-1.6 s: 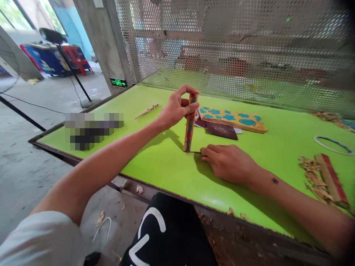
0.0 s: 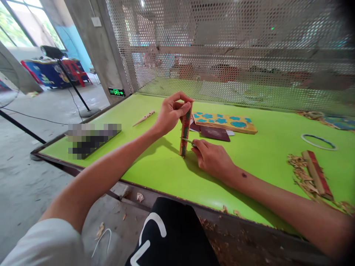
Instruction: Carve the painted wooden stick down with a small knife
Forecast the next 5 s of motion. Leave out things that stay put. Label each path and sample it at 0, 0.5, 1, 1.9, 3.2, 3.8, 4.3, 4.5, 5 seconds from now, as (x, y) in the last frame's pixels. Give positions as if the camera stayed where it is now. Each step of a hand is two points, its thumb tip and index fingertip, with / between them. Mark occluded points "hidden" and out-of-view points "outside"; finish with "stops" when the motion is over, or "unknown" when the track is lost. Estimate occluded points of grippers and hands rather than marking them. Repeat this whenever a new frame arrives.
painted wooden stick: (186, 129) (184, 128) (180, 129) (176, 129) (177, 130) (176, 130) stops
small carving knife: (192, 143) (190, 153) (189, 147) (190, 149) (192, 153) (189, 151) (194, 154) (189, 151) (191, 157)
left hand: (194, 104)/(191, 104) (193, 102)/(188, 103) (187, 90)/(182, 103) (176, 96)/(171, 106) (176, 96)/(171, 107) (174, 96)/(169, 107) (175, 98)/(169, 107) (174, 97)/(169, 107) (171, 98)/(168, 108)
right hand: (194, 149)/(192, 145) (194, 157)/(194, 157) (193, 151)/(190, 148) (192, 154)/(192, 153) (194, 157)/(196, 157) (192, 156)/(193, 156) (197, 158)/(199, 157) (191, 155)/(192, 154) (194, 160)/(197, 162)

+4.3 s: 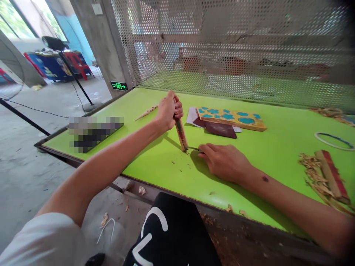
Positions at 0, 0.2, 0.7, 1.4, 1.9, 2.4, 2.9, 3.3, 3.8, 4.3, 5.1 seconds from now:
painted wooden stick: (180, 124) (180, 125) (178, 125) (179, 126) (181, 124) (181, 126) (187, 124) (185, 124) (187, 123) (187, 124) (196, 124)
small carving knife: (199, 150) (193, 147) (195, 154) (193, 153) (192, 146) (197, 153) (195, 145) (198, 153) (195, 150) (196, 149) (223, 133)
left hand: (179, 90)/(174, 100) (179, 89)/(174, 100) (175, 90)/(172, 101) (176, 91)/(172, 101) (183, 90)/(177, 100) (182, 90)/(176, 100) (195, 92)/(189, 99) (194, 92)/(188, 99) (197, 89)/(191, 98) (197, 90)/(189, 97) (206, 135)/(204, 122)
right hand: (201, 154)/(203, 153) (195, 151)/(196, 151) (198, 157)/(201, 158) (197, 156)/(199, 157) (195, 150)/(195, 149) (200, 157)/(204, 159) (199, 152)/(200, 151) (201, 157)/(205, 159) (197, 155)/(199, 155) (200, 154)/(201, 154) (223, 138)/(218, 134)

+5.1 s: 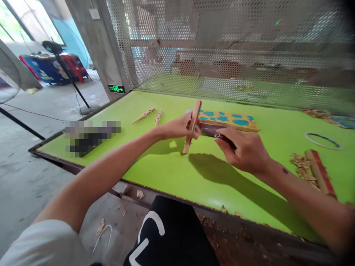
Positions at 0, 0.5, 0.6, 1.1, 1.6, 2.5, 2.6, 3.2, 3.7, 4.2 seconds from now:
painted wooden stick: (192, 127) (201, 127) (195, 124) (198, 131) (201, 133) (201, 133) (201, 133) (202, 134) (201, 133) (202, 131)
small carving knife: (217, 135) (223, 129) (218, 131) (211, 129) (208, 121) (207, 125) (207, 125) (207, 127) (206, 125) (212, 124)
left hand: (202, 138)/(200, 125) (200, 122)/(193, 119) (200, 119)/(192, 117) (202, 130)/(207, 105) (213, 116)/(211, 108) (213, 116)/(214, 106) (213, 116)/(214, 106) (214, 117)/(218, 106) (213, 114)/(214, 105) (212, 97)/(212, 106)
right hand: (218, 140)/(213, 136) (223, 134)/(218, 133) (219, 136)/(216, 135) (211, 133)/(208, 130) (210, 126)/(210, 128) (207, 128)/(207, 130) (208, 128)/(207, 131) (210, 130)/(207, 131) (208, 129)/(208, 130) (210, 127)/(212, 130)

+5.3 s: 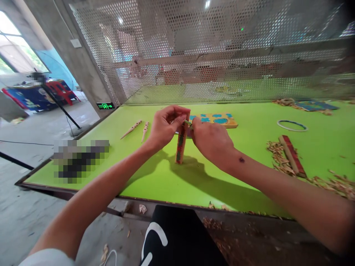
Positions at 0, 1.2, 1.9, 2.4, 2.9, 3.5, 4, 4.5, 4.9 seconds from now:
painted wooden stick: (182, 137) (176, 134) (176, 137) (177, 135) (179, 135) (180, 136) (180, 135) (170, 134) (170, 118)
small carving knife: (190, 124) (205, 121) (191, 131) (204, 121) (198, 123) (190, 124) (189, 124) (192, 130) (198, 125)
left hand: (187, 117)/(189, 114) (189, 127)/(183, 129) (191, 131)/(185, 136) (186, 134)/(183, 133) (187, 129)/(179, 109) (188, 115)/(187, 111) (186, 114)/(187, 110) (170, 116)/(164, 113) (165, 121)/(162, 118)
right hand: (197, 128)/(197, 129) (199, 123)/(199, 122) (193, 133)/(196, 134) (197, 124)/(196, 120) (193, 127)/(196, 130) (186, 126)/(191, 128) (188, 127)/(190, 129) (191, 130)/(192, 135) (198, 129)/(199, 131)

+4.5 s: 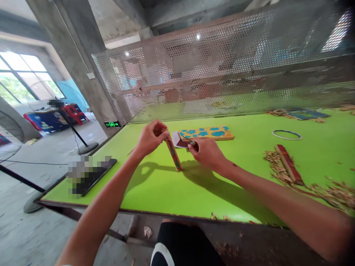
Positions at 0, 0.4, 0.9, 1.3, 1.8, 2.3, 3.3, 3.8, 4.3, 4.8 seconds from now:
painted wooden stick: (171, 149) (172, 134) (192, 140) (189, 141) (187, 145) (187, 145) (183, 147) (193, 150) (167, 149) (173, 148)
small carving knife: (192, 144) (197, 139) (196, 143) (192, 152) (191, 153) (191, 150) (188, 150) (208, 130) (201, 137) (193, 139)
left hand: (171, 133)/(166, 131) (167, 137)/(164, 134) (194, 153)/(190, 150) (195, 151)/(189, 158) (192, 151)/(187, 166) (189, 150)/(186, 161) (185, 151)/(184, 161) (196, 157)/(190, 167) (167, 131)/(164, 137) (174, 142)/(170, 127)
right hand: (191, 144)/(192, 148) (197, 142)/(198, 144) (197, 145)/(198, 147) (193, 152)/(196, 154) (197, 152)/(196, 154) (194, 150)/(195, 152) (193, 150)/(193, 152) (207, 129)/(211, 134) (197, 139)/(200, 143) (188, 142)/(192, 144)

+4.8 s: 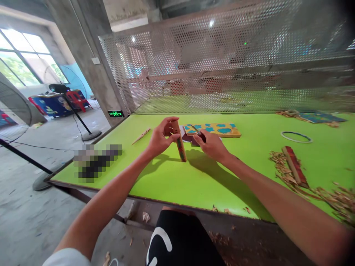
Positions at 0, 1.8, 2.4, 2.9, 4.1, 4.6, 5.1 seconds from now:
painted wooden stick: (179, 141) (179, 138) (161, 143) (164, 142) (167, 141) (167, 142) (164, 142)
small carving knife: (199, 134) (202, 135) (173, 154) (175, 157) (179, 160) (176, 158) (182, 162)
left hand: (181, 135)/(178, 120) (174, 136)/(170, 136) (160, 112)/(159, 120) (168, 112)/(164, 123) (175, 111)/(170, 122) (174, 111)/(169, 123) (168, 112)/(165, 123)
right hand: (194, 136)/(197, 139) (190, 140)/(193, 142) (176, 157)/(174, 154) (177, 160)/(178, 160) (179, 162)/(183, 165) (178, 161)/(181, 163) (182, 163)/(185, 166)

